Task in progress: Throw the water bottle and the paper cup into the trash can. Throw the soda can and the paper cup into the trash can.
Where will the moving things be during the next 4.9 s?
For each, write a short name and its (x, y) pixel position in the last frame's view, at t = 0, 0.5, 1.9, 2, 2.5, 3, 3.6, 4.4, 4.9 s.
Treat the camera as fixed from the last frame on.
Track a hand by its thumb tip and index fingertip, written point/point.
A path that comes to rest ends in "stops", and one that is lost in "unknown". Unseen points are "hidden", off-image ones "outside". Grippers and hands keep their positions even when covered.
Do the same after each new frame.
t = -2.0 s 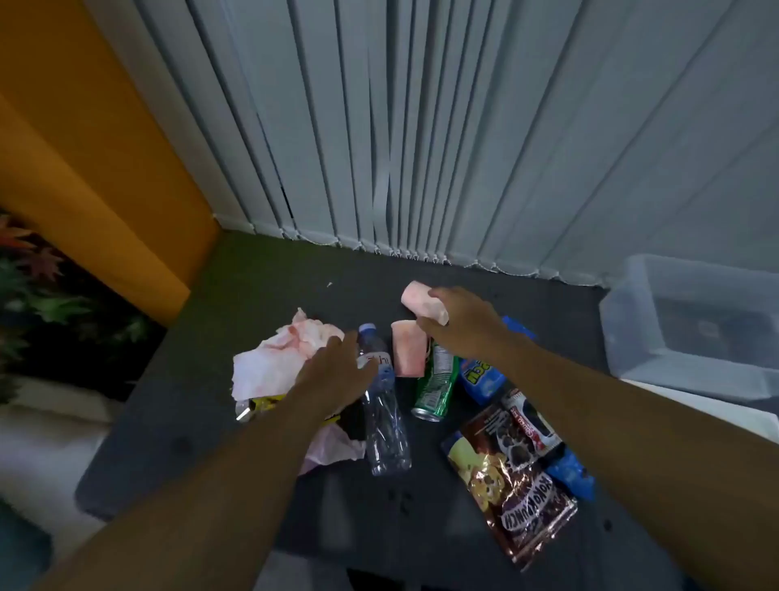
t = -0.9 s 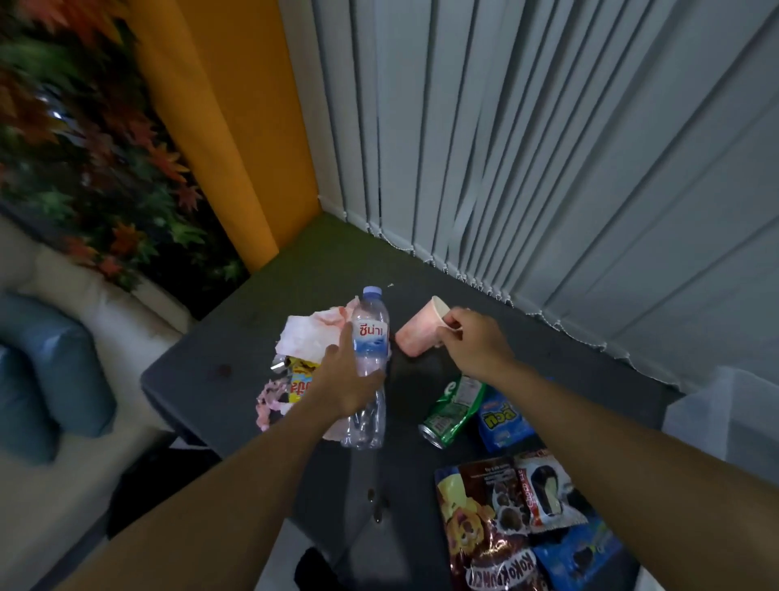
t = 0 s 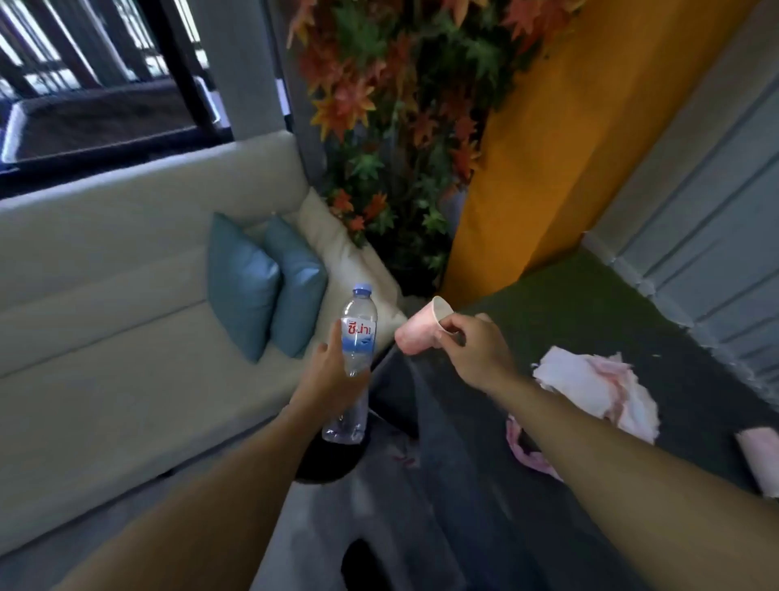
clear water bottle with blue cap: (353, 364) (296, 409) hidden hidden hidden hidden hidden hidden hidden
pink paper cup: (422, 327) (360, 372) (344, 436) stops
green soda can: (778, 543) (778, 543) (778, 543) (778, 543) (778, 543) (778, 543) (778, 543) (778, 543) outside
left hand: (365, 369)/(343, 326) (309, 410)/(293, 394) (298, 403)/(285, 388) (295, 391)/(284, 374) (304, 339)/(293, 311) (431, 318)/(419, 287) (626, 367)/(615, 331) (742, 444)/(757, 411) (743, 460)/outside
right hand: (438, 331)/(437, 330) (356, 367)/(362, 374) (327, 396)/(336, 379) (323, 388)/(335, 368) (341, 334)/(357, 311) (474, 318)/(489, 296) (695, 388)/(706, 373) outside outside

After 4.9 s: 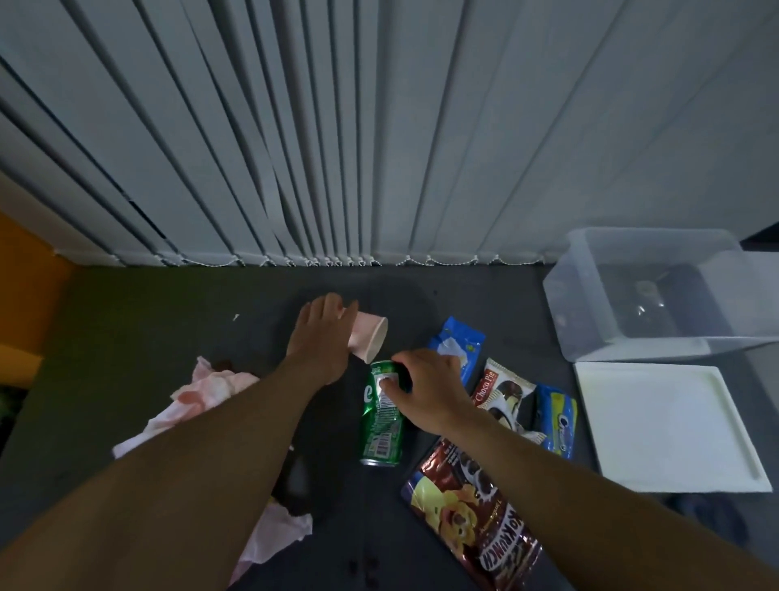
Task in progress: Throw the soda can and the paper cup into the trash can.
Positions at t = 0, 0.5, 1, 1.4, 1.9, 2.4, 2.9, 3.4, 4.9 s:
pink paper cup: (363, 334) (322, 338) (186, 378) outside outside outside outside outside hidden
green soda can: (383, 413) (373, 412) (279, 411) (58, 541) outside outside outside outside outside
left hand: (343, 346)/(353, 295) (328, 364)/(299, 331) (205, 399)/(157, 382) outside outside outside outside outside outside
right hand: (382, 376)/(391, 364) (373, 375)/(382, 359) (296, 372)/(299, 339) (101, 472)/(90, 422) outside outside outside outside outside

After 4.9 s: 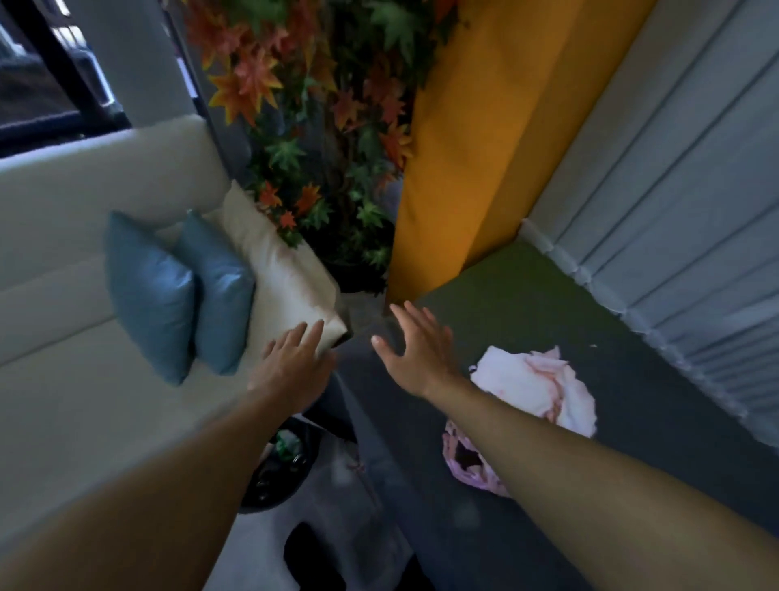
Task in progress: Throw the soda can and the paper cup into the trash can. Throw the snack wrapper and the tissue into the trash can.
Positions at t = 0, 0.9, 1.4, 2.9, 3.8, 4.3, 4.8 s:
yellow snack wrapper: (507, 425) (507, 425) (528, 430) (446, 378) (469, 385) (498, 388) (480, 415)
crumpled pink-stained tissue: (536, 389) (513, 382) (569, 390) (493, 452) (531, 426) (581, 432) (526, 471)
left hand: (331, 350)/(318, 316) (509, 411)/(490, 372) (556, 420)/(518, 411) (454, 397)/(442, 386) (462, 394)/(466, 374) (491, 389)/(499, 353) (475, 414)/(480, 386)
right hand: (375, 335)/(393, 302) (527, 401)/(532, 363) (597, 393)/(599, 386) (495, 499)/(496, 422) (571, 438)/(568, 401) (622, 446)/(616, 435) (550, 475)/(544, 432)

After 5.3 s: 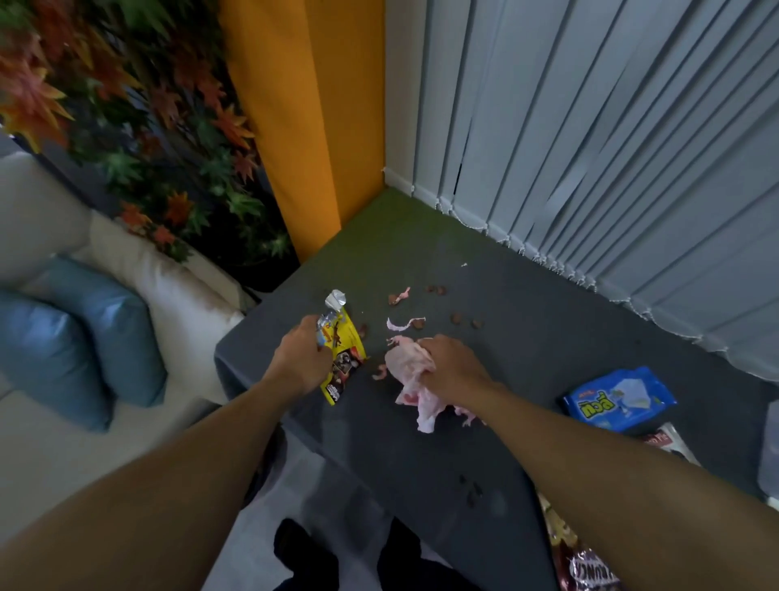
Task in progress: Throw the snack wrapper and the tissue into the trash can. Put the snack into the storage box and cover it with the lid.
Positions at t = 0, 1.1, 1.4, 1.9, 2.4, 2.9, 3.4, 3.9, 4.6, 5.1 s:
yellow snack wrapper: (341, 345) (121, 387) (80, 430) (110, 466) (167, 470) (168, 463) hidden hidden hidden hidden
crumpled pink-stained tissue: (415, 378) (231, 357) (183, 396) (209, 437) (250, 451) (238, 465) (215, 469) (224, 466) stops
left hand: (322, 347)/(321, 324) (87, 411)/(83, 374) (47, 446)/(44, 413) (87, 478)/(82, 456) (153, 481)/(144, 464) (157, 490)/(141, 477) (151, 489)/(141, 474) (132, 463)/(120, 450) (98, 365)/(82, 340) (214, 285)/(208, 252)
right hand: (422, 376)/(415, 364) (191, 353)/(186, 320) (129, 397)/(128, 365) (164, 428)/(161, 413) (209, 445)/(207, 428) (199, 460)/(200, 444) (194, 465)/(189, 443) (163, 441)/(171, 413) (137, 340)/(158, 307) (251, 276)/(281, 248)

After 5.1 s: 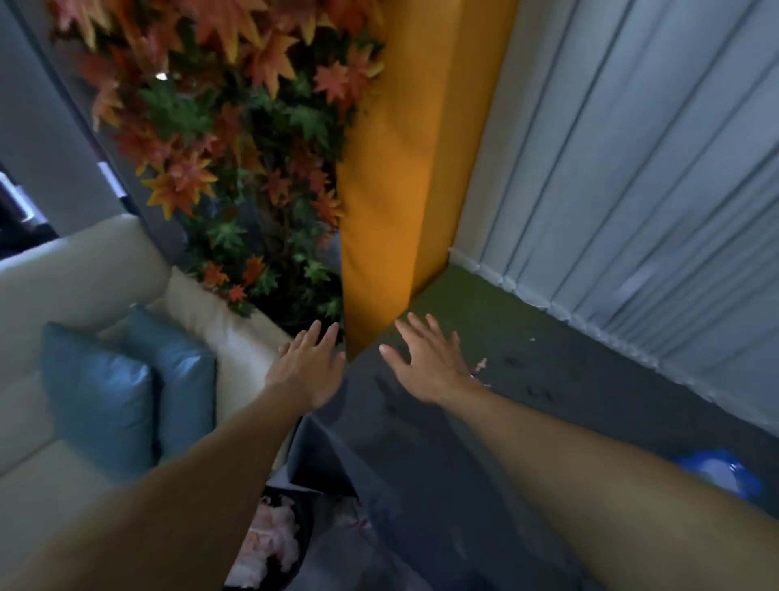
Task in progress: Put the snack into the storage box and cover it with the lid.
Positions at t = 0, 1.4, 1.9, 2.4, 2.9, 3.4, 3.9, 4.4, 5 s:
large blue snack pack: (718, 475) (718, 475) (718, 475) (719, 478) (719, 474) (757, 473) outside outside outside
left hand: (345, 349)/(334, 318) (688, 431)/(684, 392) (732, 487)/(726, 444) (723, 531)/(730, 483) (712, 511)/(727, 466) (752, 512)/(765, 457) outside outside outside
right hand: (383, 343)/(398, 318) (761, 472)/(778, 455) outside (768, 585)/outside outside outside outside outside outside

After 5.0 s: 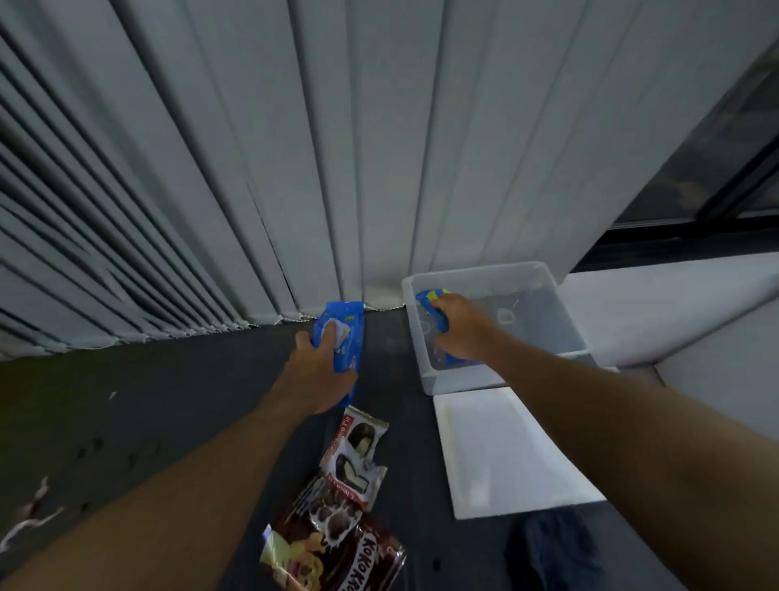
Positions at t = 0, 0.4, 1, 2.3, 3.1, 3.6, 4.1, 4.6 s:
large blue snack pack: (340, 342) (332, 351) (355, 318) (468, 339) stops
small blue and yellow cookie pack: (436, 317) (433, 334) stops
left hand: (356, 367)/(330, 319) (349, 371)/(323, 327) (376, 332)/(348, 289) (485, 364)/(465, 310) (476, 359)/(465, 309) (431, 311)/(426, 272) (336, 382)/(321, 340) (346, 464)/(345, 430)
right hand: (439, 342)/(436, 311) (428, 366)/(428, 322) (440, 326)/(443, 299) (523, 306)/(556, 275) (520, 306)/(550, 275) (483, 308)/(498, 279) (379, 360)/(382, 320) (365, 422)/(371, 390)

